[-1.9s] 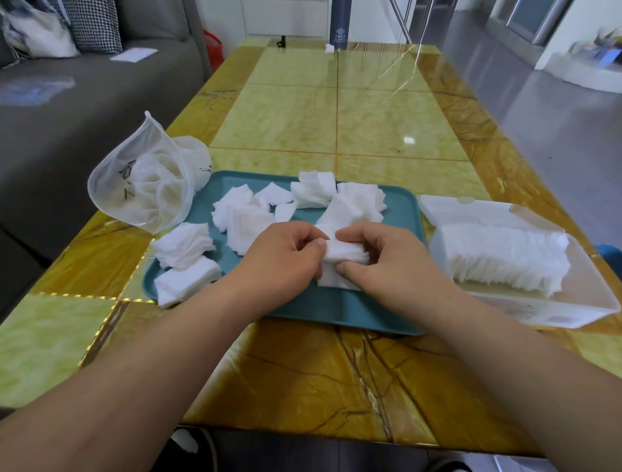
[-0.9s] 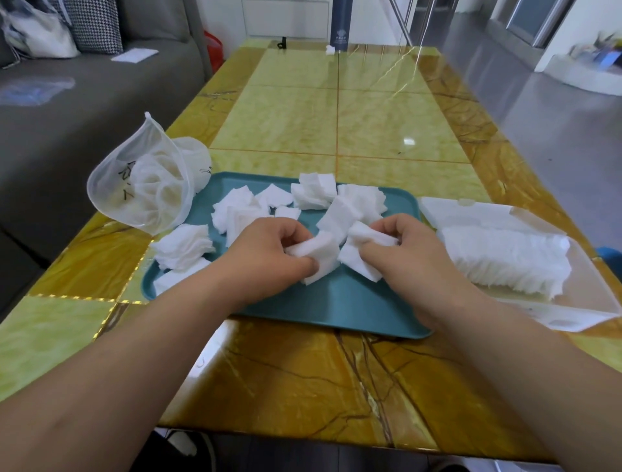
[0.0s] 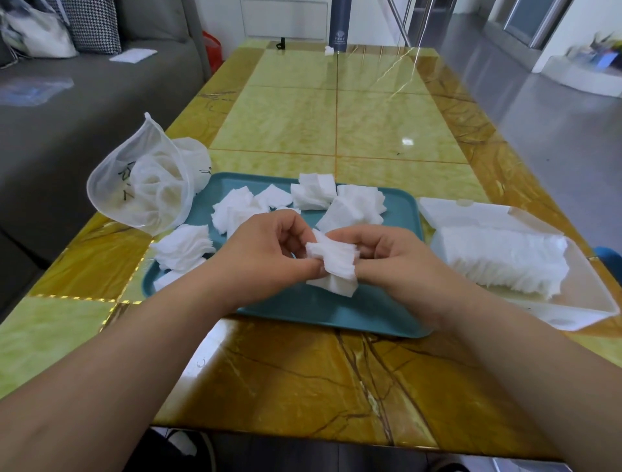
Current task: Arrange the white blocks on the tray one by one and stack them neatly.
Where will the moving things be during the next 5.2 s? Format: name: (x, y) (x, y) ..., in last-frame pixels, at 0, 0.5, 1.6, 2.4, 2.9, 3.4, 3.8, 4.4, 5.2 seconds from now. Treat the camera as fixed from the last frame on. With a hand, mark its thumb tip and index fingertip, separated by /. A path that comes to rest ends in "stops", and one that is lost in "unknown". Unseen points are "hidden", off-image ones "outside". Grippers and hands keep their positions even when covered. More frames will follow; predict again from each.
white cotton pad stack: (336, 256) (331, 257) (329, 257) (491, 236) outside (621, 245) (567, 249) (545, 246) hidden
left hand: (326, 268)/(314, 246) (329, 270)/(312, 255) (325, 271)/(327, 259) (476, 250)/(486, 228) (585, 279)/(616, 265) (546, 276)/(539, 285) (536, 272)/(516, 281) (519, 268)/(518, 281) (531, 281)/(552, 299)
right hand: (345, 275)/(327, 245) (345, 273)/(343, 223) (340, 277)/(346, 214) (488, 252)/(493, 238) outside (613, 242)/(616, 247) (575, 247)/(586, 254) (547, 283)/(557, 267) (596, 266)/(564, 250)

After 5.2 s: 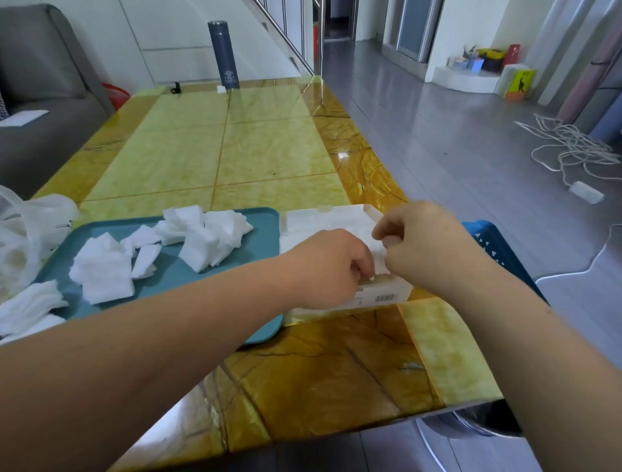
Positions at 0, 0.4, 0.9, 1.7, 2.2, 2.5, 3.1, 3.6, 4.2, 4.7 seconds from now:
white cotton pad stack: (146, 261) (146, 261) (146, 261) (146, 261) (157, 284) (163, 299) (157, 278) (160, 261) (185, 253) (165, 266)
white cotton pad stack: (106, 277) (106, 277) (106, 277) (106, 277) (114, 282) (119, 298) (72, 304) (51, 304) (13, 305) (13, 305)
left hand: (350, 266)/(373, 278) (348, 280)/(371, 282) (308, 266)/(340, 269) (35, 340)/(44, 287) (84, 280)/(91, 254) (113, 297)/(130, 256) (68, 290)/(88, 245) (125, 262)/(127, 264) (101, 238)/(111, 239) (135, 262)/(138, 261)
right hand: (395, 243)/(374, 234) (378, 251)/(366, 247) (369, 255)/(358, 266) (150, 279)/(144, 219) (149, 286)/(151, 280) (149, 300)/(144, 270) (162, 294)/(152, 284) (150, 274)/(147, 271) (193, 244)/(172, 254) (170, 251)/(148, 261)

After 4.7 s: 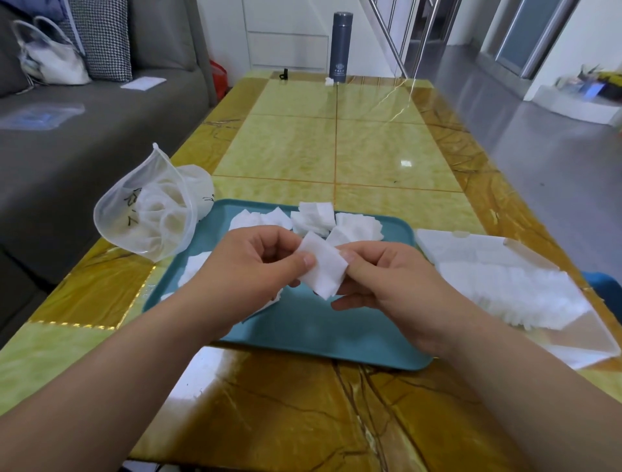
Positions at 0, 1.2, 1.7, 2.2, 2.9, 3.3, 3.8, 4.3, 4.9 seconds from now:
white cotton pad stack: (323, 266) (311, 269) (330, 266) (338, 260) (334, 261) (309, 266) (307, 273) (319, 275) (332, 272)
white cotton pad stack: (266, 302) (247, 294) (267, 295) (292, 295) (269, 307) stops
white cotton pad: hidden hidden hidden hidden (266, 242) (301, 271) (301, 277) hidden hidden
white cotton pad: hidden hidden hidden hidden (260, 270) (263, 270) (265, 269) (267, 268) (279, 275)
left hand: (308, 259)/(309, 258) (248, 284)/(238, 275) (265, 287)/(268, 280) (292, 282)/(282, 265) (254, 244)/(252, 247) (291, 272)/(289, 268) (296, 272)/(291, 269) (285, 276)/(278, 263) (274, 269)/(269, 269)
right hand: (342, 256)/(320, 261) (322, 269)/(312, 268) (339, 271)/(330, 266) (349, 261)/(340, 258) (341, 259)/(335, 258) (311, 270)/(298, 263) (316, 267)/(295, 268) (321, 275)/(317, 269) (337, 268)/(329, 268)

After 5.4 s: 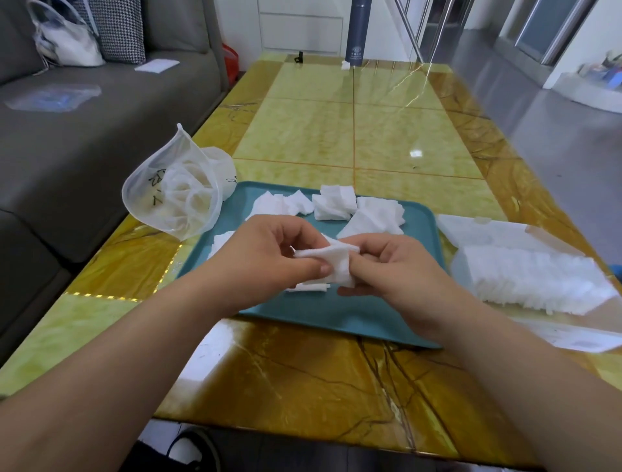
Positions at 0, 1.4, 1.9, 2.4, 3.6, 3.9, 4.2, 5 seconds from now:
white cotton pad stack: (337, 261) (349, 270) (358, 261) (347, 253) (339, 258) (338, 248) (342, 254) (341, 270)
white cotton pad stack: (308, 286) (320, 273) (312, 284) (333, 271) hidden hidden hidden hidden
left hand: (327, 269)/(327, 258) (325, 269)/(325, 254) (308, 281)/(305, 270) (328, 270)/(332, 251) (325, 255)/(307, 254) (318, 244)/(304, 244) (332, 250)/(318, 250) (314, 269)/(327, 262)
right hand: (345, 260)/(328, 253) (360, 268)/(354, 255) (368, 258)/(366, 247) (352, 259)/(345, 245) (363, 254)/(349, 246) (368, 247)/(357, 238) (362, 247)/(348, 240) (348, 272)/(346, 260)

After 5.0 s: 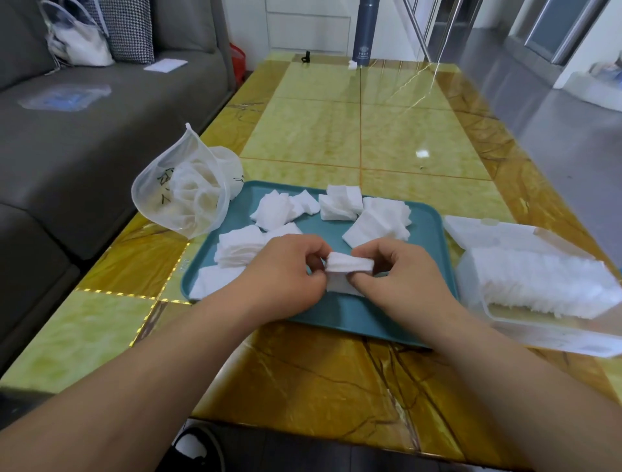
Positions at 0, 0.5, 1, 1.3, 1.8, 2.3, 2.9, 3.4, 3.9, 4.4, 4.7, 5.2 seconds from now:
white cotton pad stack: (347, 271) (362, 260) (371, 255) (369, 250) (353, 255) (346, 254) (353, 251) (361, 248) (361, 249) (357, 245) (357, 245) (358, 261)
folded white cotton pads: hidden (326, 269) (329, 279) (335, 256) (344, 264) (340, 252) (339, 240) (332, 287) stops
left hand: (320, 269)/(333, 262) (319, 262)/(321, 260) (320, 277)/(315, 269) (319, 261)/(325, 249) (330, 268)/(329, 243) (325, 254)/(319, 241) (315, 245)/(301, 237) (304, 253)/(316, 238) (336, 260)/(349, 242) (338, 257)/(351, 241) (340, 248)/(353, 241) (352, 255)/(355, 250)
right hand: (354, 273)/(352, 260) (365, 263)/(368, 257) (374, 257)/(376, 247) (366, 256)/(367, 244) (350, 269)/(342, 251) (351, 264)/(340, 246) (359, 259)/(348, 231) (365, 245)/(359, 232) (370, 229)/(358, 221) (366, 229)/(353, 220) (365, 232)/(357, 218) (366, 227)/(350, 230)

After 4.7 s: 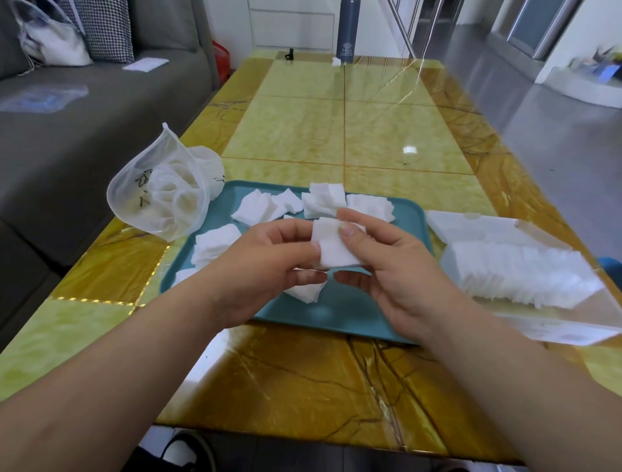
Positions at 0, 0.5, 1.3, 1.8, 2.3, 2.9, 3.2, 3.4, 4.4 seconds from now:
white cotton pad stack: (337, 242) (339, 259) (352, 255) (337, 253) (324, 252) (328, 241) (336, 243) (328, 244) (328, 250)
folded white cotton pads: (305, 290) (305, 290) (300, 285) (314, 249) (319, 250) (308, 230) (290, 210) (320, 240) hidden
left hand: (320, 246)/(333, 238) (332, 253)/(335, 248) (303, 285)/(296, 272) (308, 248)/(308, 234) (313, 250)/(311, 235) (302, 235)/(275, 231) (286, 215)/(280, 199) (318, 240)/(308, 232) (315, 241)/(315, 231)
right hand: (344, 230)/(337, 215) (346, 225)/(331, 228) (350, 259)/(352, 245) (334, 256)/(323, 245) (340, 243)/(317, 241) (342, 242)/(331, 226) (346, 242)/(339, 230) (338, 244)/(324, 237) (344, 240)/(323, 243)

